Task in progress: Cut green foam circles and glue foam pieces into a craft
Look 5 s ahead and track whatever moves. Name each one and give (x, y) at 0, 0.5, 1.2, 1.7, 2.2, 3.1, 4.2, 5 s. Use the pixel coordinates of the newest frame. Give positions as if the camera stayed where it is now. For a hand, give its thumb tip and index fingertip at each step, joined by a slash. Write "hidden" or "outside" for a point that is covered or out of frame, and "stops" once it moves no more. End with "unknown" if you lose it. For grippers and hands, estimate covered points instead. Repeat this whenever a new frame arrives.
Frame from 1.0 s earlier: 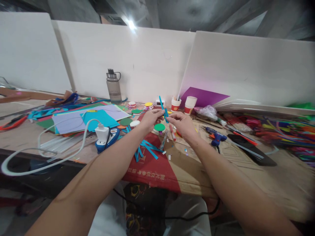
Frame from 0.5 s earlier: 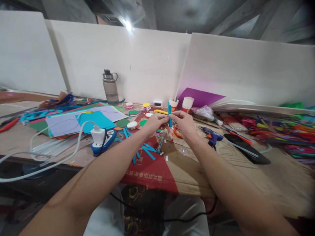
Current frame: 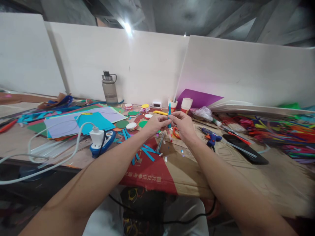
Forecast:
left hand: (174, 120)/(173, 124) (173, 123)/(172, 127) (175, 124)/(171, 131) (175, 124)/(171, 130) (176, 123)/(171, 130) (175, 124)/(171, 131) (175, 125)/(171, 132) (168, 119)/(166, 124)
right hand: (168, 116)/(171, 116) (169, 115)/(171, 113) (172, 113)/(173, 115) (171, 113)/(173, 116) (171, 113)/(173, 116) (173, 111)/(174, 115) (175, 111)/(175, 113) (180, 109)/(180, 112)

